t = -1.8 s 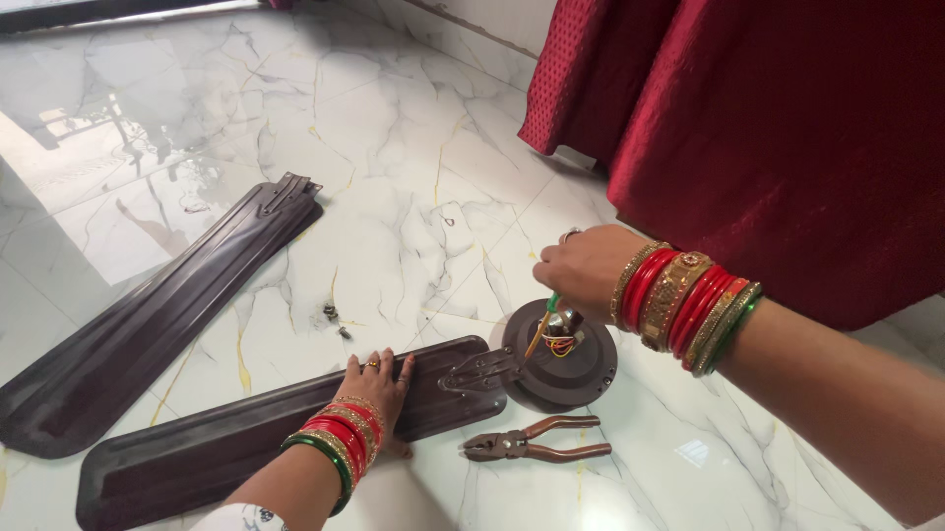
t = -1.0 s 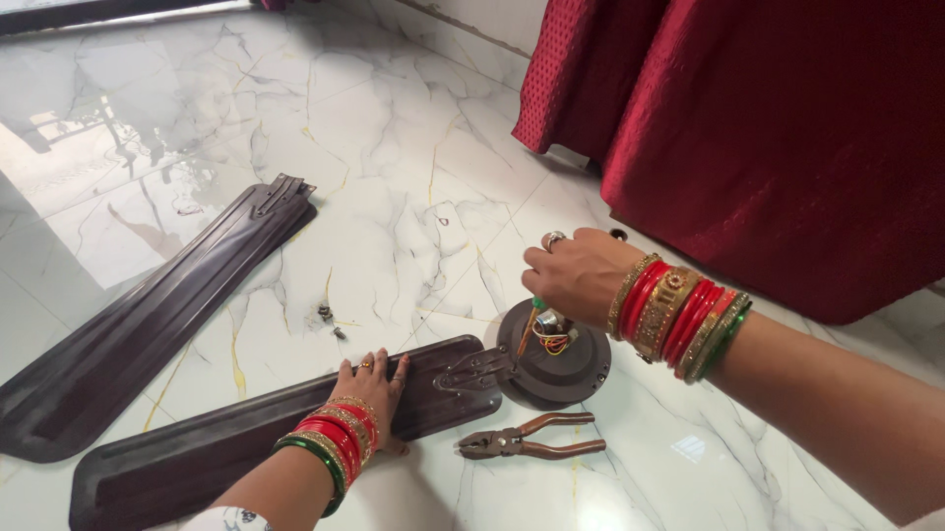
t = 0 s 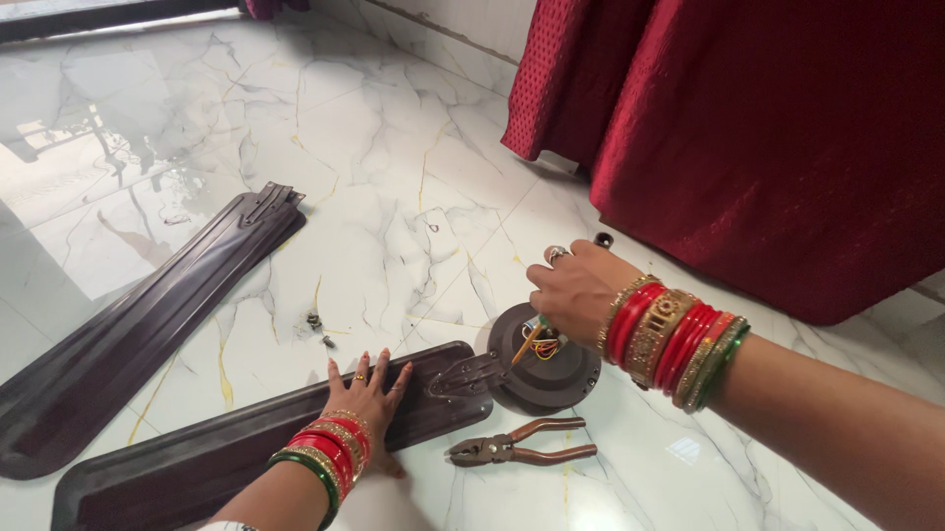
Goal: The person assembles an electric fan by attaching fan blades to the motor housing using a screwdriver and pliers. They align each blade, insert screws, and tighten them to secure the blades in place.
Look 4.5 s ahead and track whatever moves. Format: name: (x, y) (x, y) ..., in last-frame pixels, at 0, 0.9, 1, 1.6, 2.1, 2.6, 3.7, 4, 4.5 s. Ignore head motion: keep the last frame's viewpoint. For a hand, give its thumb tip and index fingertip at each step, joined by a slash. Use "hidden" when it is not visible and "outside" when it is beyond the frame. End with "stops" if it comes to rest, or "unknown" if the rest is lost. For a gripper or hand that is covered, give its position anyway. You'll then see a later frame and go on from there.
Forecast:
screwdriver with green handle and orange shaft: (537, 329) (550, 330) (550, 326) (559, 333) (540, 334) (545, 325) stops
right hand: (559, 316)/(566, 309) (535, 307)/(567, 294) (545, 336)/(566, 287) (572, 335)/(587, 311) (557, 322)/(542, 306) (574, 309)/(568, 298) (546, 309)/(555, 297) (559, 310)/(546, 290) (554, 312)/(546, 290)

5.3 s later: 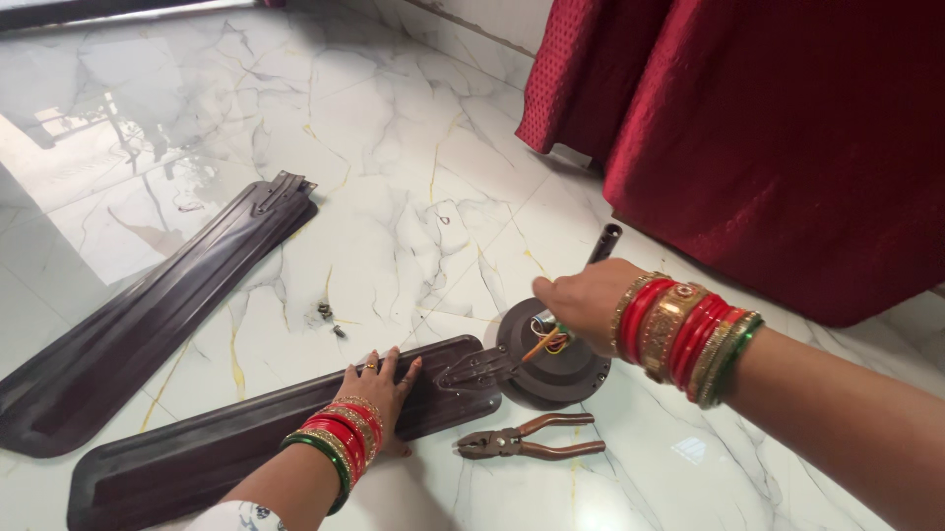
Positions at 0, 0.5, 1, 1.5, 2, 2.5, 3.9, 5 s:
screwdriver with green handle and orange shaft: (555, 332) (550, 327) (554, 318) (552, 326) (547, 321) (547, 343) (549, 344) (565, 358)
right hand: (581, 323)/(559, 302) (575, 317)/(567, 304) (571, 308)/(577, 299) (580, 321)/(572, 306) (567, 310)/(577, 304) (570, 338)/(587, 322) (582, 344)/(595, 346) (603, 362)/(609, 361)

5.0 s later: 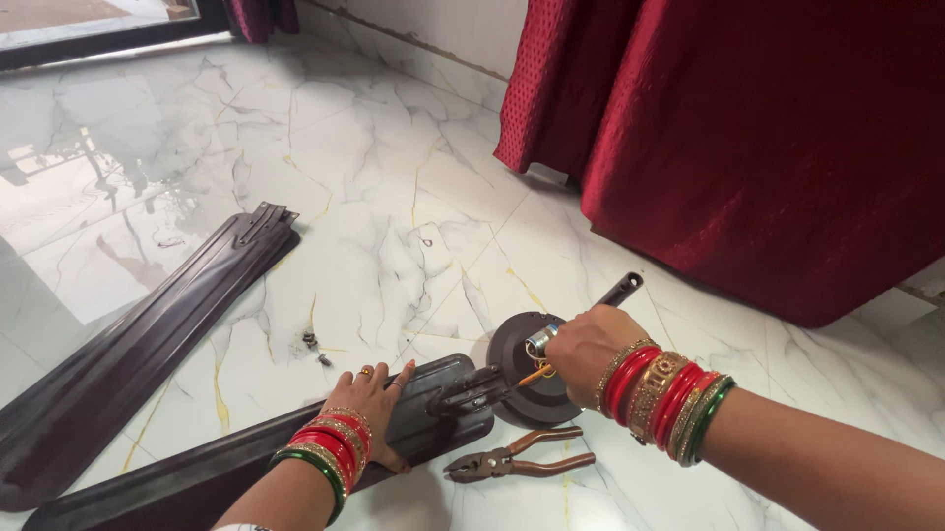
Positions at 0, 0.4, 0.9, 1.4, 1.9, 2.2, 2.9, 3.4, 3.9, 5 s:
screwdriver with green handle and orange shaft: (548, 369) (537, 341) (536, 335) (532, 331) (525, 336) (526, 334) (513, 335) (512, 333) (514, 345) (515, 343)
right hand: (585, 372)/(590, 370) (568, 337)/(580, 332) (561, 333)/(574, 331) (562, 325)/(574, 327) (554, 329)/(568, 329) (555, 327)/(569, 326) (535, 322)/(551, 315) (534, 323)/(549, 311) (538, 340)/(553, 337) (523, 335)/(555, 334)

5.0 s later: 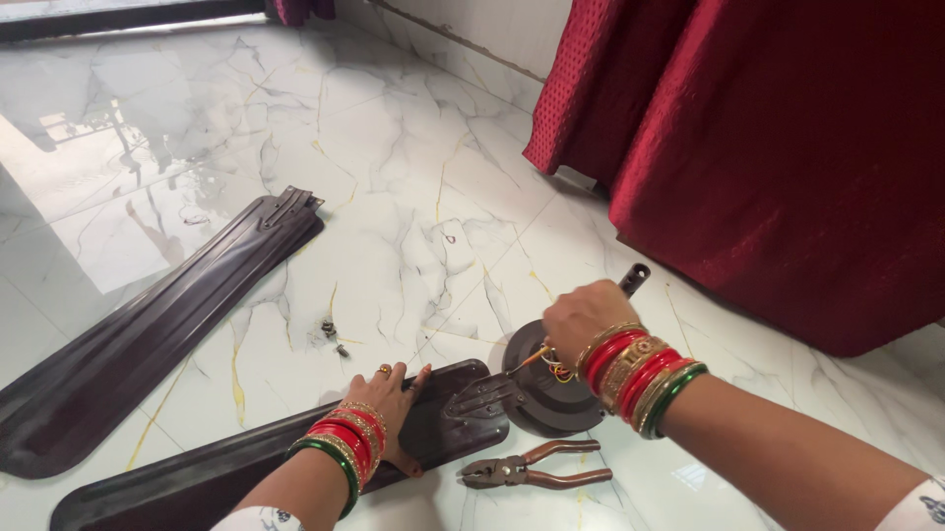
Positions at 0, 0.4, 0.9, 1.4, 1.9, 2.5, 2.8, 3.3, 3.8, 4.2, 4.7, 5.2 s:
screwdriver with green handle and orange shaft: (540, 351) (571, 353) (567, 362) (559, 354) (559, 353) (556, 353) (551, 354) (546, 362) (542, 365) (553, 363) (547, 334) (541, 333)
right hand: (549, 344)/(583, 344) (582, 359)/(620, 347) (575, 361)/(598, 344) (580, 338)/(591, 334) (577, 340)/(587, 335) (574, 343)/(582, 335) (572, 344)/(578, 334) (561, 340)/(579, 344) (555, 333)/(574, 344) (562, 352)/(590, 355) (572, 320)/(580, 317) (562, 317)/(569, 312)

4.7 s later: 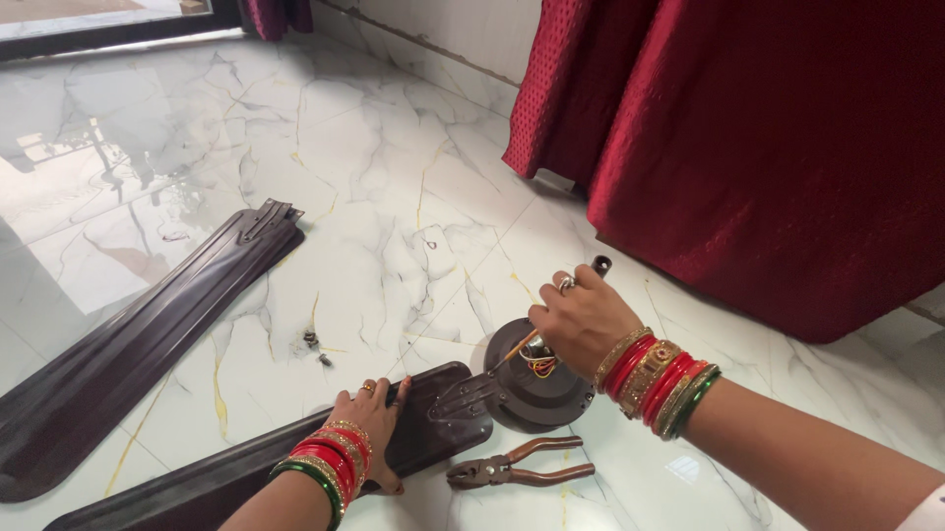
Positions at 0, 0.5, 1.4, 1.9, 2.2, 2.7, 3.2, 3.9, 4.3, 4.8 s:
screwdriver with green handle and orange shaft: (527, 339) (521, 338) (545, 303) (602, 342) (582, 337) (562, 314) (585, 307) (573, 311) (570, 306) (568, 302)
dark brown fan blade: (273, 462) (264, 466) (250, 432) (309, 316) (355, 281) (405, 272) (403, 261) (420, 265) (443, 260) (451, 256)
round fan motor housing with downrod: (539, 376) (539, 376) (539, 376) (557, 387) (563, 383) (569, 377) (570, 375) (563, 378) stops
left hand: (397, 502)/(395, 383) (398, 503)/(396, 376) (373, 473)/(401, 360) (387, 392)/(448, 316) (391, 381)/(450, 310) (456, 359)/(409, 332) (471, 353)/(433, 353) (455, 359)/(442, 340) (485, 392)/(467, 371) (517, 401)/(486, 374)
right hand: (552, 324)/(559, 321) (542, 322)/(549, 317) (571, 306)/(571, 270) (641, 318)/(636, 305) (621, 306)/(639, 310) (614, 294)/(613, 291) (641, 291)/(641, 289) (620, 288)/(623, 285) (621, 284)/(617, 285) (619, 283)/(610, 276)

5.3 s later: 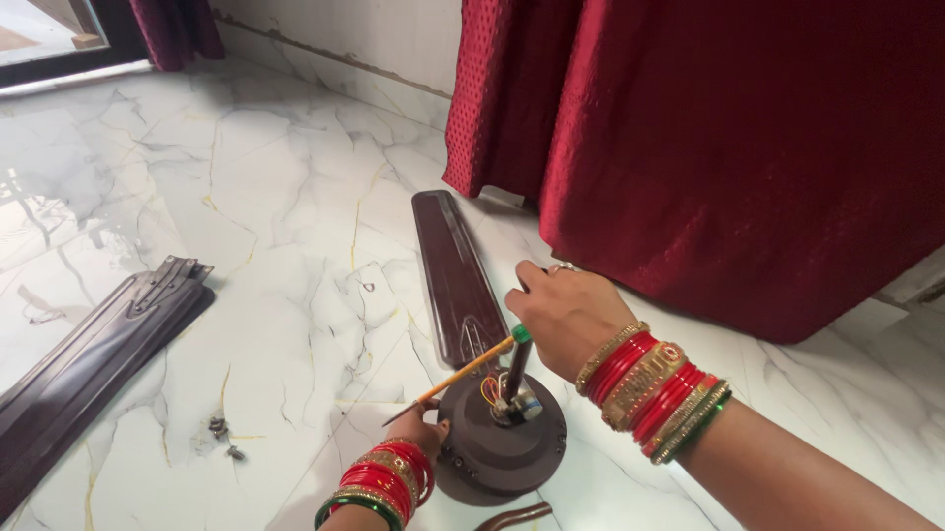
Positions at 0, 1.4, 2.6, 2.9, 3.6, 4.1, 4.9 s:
screwdriver with green handle and orange shaft: (487, 355) (369, 329) (315, 364) (300, 380) (266, 405) (247, 410) (236, 491)
dark brown fan blade: (456, 280) (438, 286) stops
round fan motor housing with downrod: (502, 434) (433, 435) stops
dark brown fan blade: (81, 375) (81, 375) (81, 375) (10, 421) (66, 444) (79, 415) (248, 358)
left hand: (448, 425)/(438, 411) (338, 432)/(334, 410) (150, 417)/(136, 384) (112, 433)/(14, 373) (80, 419)/(24, 424) (19, 379)/(27, 394) (185, 307)/(198, 349)
right hand: (542, 322)/(527, 314) (437, 340)/(439, 333) (327, 386)/(342, 400) (305, 405)/(332, 428) (267, 433)/(303, 455) (248, 438)/(300, 466) (341, 239)/(336, 276)

